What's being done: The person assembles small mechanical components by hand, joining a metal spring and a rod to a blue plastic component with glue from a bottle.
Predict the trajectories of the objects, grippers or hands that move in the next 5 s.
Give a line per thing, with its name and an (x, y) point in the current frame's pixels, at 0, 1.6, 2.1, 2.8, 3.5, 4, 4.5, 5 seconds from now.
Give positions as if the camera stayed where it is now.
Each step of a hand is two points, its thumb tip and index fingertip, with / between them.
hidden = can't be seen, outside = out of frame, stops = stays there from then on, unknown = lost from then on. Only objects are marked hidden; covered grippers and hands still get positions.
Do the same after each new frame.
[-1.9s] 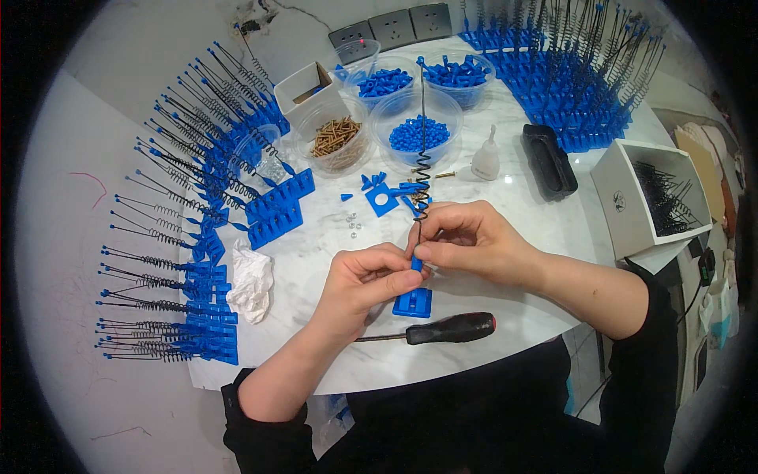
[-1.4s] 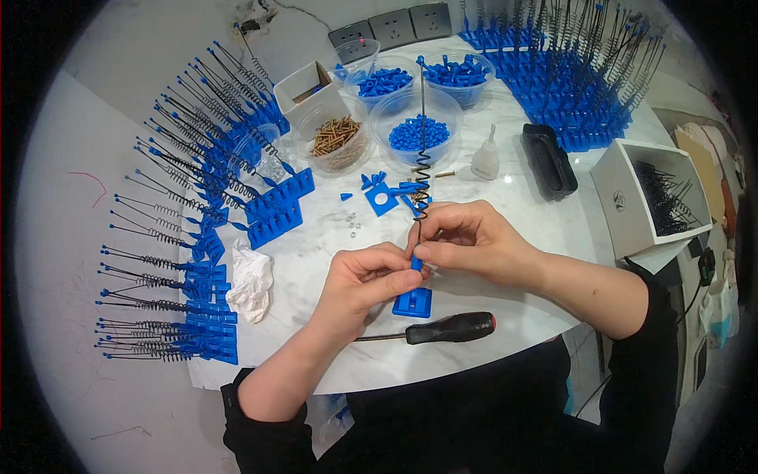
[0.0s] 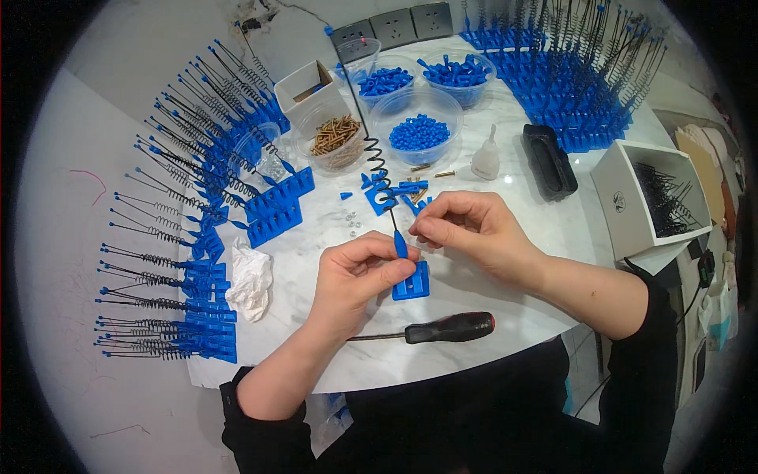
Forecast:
black spring rod with blue plastic base: (381, 178) (286, 161) (182, 195) (274, 175) stops
left hand: (408, 270)/(409, 255) (321, 197)/(314, 187) (268, 193)/(260, 183) (314, 202)/(305, 197) (315, 204)/(305, 201) (313, 202)/(304, 199) (310, 201)/(300, 196) (313, 208)/(295, 198)
right hand: (426, 231)/(416, 229) (416, 267)/(418, 263) (411, 274)/(414, 270) (410, 275)/(412, 274) (409, 285)/(412, 280) (409, 291)/(412, 285) (407, 293)/(412, 288) (406, 297)/(412, 291)

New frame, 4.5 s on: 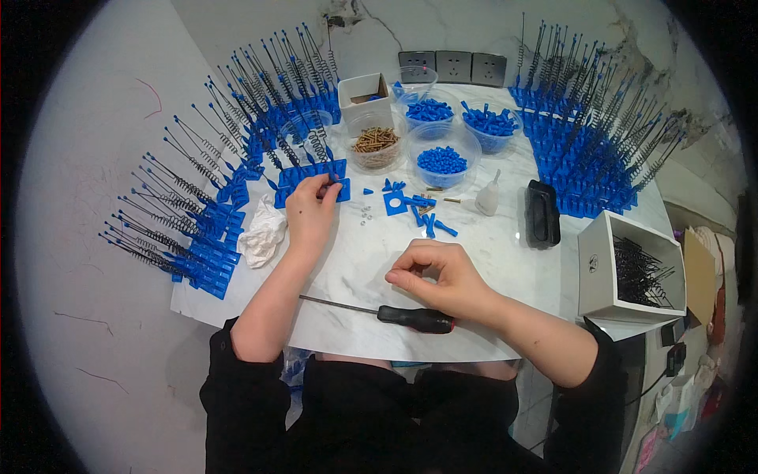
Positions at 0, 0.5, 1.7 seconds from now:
left hand: (337, 186)/(330, 180) (337, 193)/(326, 180) (338, 205)/(332, 189)
right hand: (393, 280)/(397, 279) (390, 283)/(396, 281) (487, 223)/(501, 216)

